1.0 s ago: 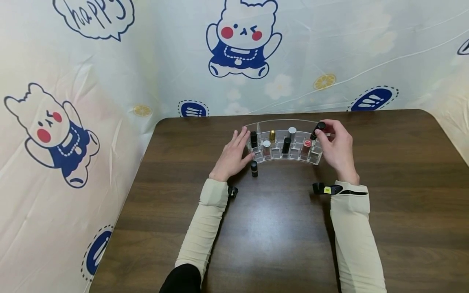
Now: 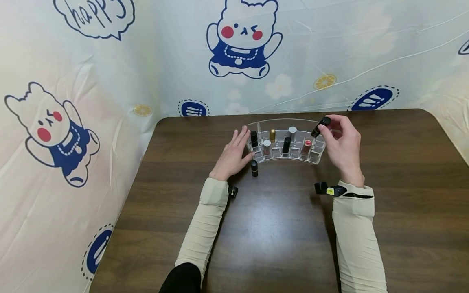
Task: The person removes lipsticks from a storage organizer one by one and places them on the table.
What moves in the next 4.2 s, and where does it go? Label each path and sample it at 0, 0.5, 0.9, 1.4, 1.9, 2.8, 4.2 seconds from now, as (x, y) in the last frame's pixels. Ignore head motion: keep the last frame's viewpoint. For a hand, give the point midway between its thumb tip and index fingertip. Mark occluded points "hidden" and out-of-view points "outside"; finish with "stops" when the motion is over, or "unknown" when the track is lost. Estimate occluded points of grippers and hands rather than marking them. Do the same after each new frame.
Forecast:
black lipstick: (321, 127) (318, 129) (314, 130) (307, 133) (298, 137) (286, 142) (277, 152)
right hand: (317, 121) (315, 122) (312, 124) (305, 126) (296, 131) (281, 137) (271, 148)

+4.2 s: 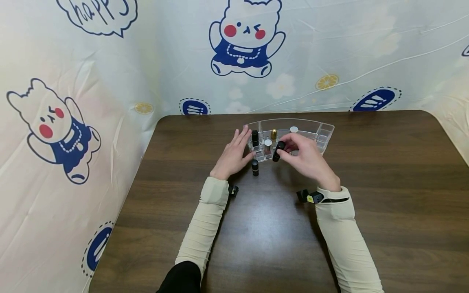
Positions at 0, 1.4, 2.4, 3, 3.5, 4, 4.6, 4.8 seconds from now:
black lipstick: (278, 151) (273, 158) (271, 162) stops
right hand: (272, 148) (266, 155) (264, 159) stops

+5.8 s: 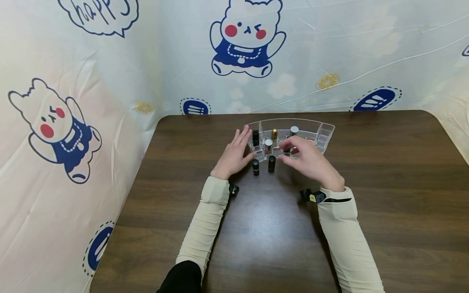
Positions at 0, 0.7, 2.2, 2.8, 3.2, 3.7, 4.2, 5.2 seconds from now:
right hand: (273, 152) (303, 135) (302, 145) stops

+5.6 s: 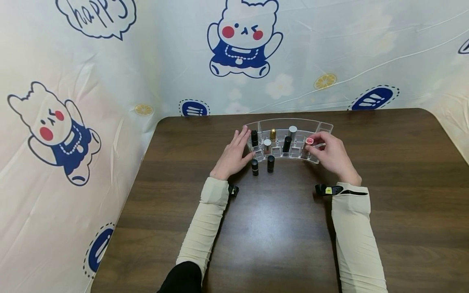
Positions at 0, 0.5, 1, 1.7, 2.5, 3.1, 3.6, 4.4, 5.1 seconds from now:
brown lipstick with red top label: (307, 147) (307, 146) (307, 144) (305, 145) (301, 146) (298, 148) (296, 151) (291, 156) (288, 159)
right hand: (302, 144) (303, 141) (303, 140) (301, 141) (298, 142) (293, 144) (290, 148) (286, 153) (283, 157)

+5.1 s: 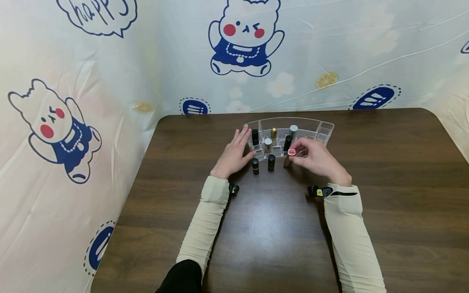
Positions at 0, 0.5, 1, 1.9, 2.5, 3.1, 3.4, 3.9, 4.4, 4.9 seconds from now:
right hand: (284, 156) (283, 158) (283, 158) (281, 159) (281, 159) (281, 159) (282, 159) (291, 150) (295, 139) (292, 131)

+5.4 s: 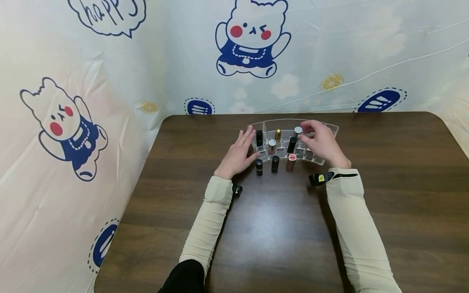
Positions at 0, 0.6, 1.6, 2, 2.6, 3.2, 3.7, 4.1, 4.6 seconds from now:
silver-gray lipstick: (297, 134) (297, 134) (298, 134) (297, 134) (299, 134) (301, 133) (304, 132) (307, 134) (310, 138)
right hand: (295, 131) (292, 131) (291, 132) (292, 132) (293, 132) (296, 129) (299, 127) (304, 127) (306, 132)

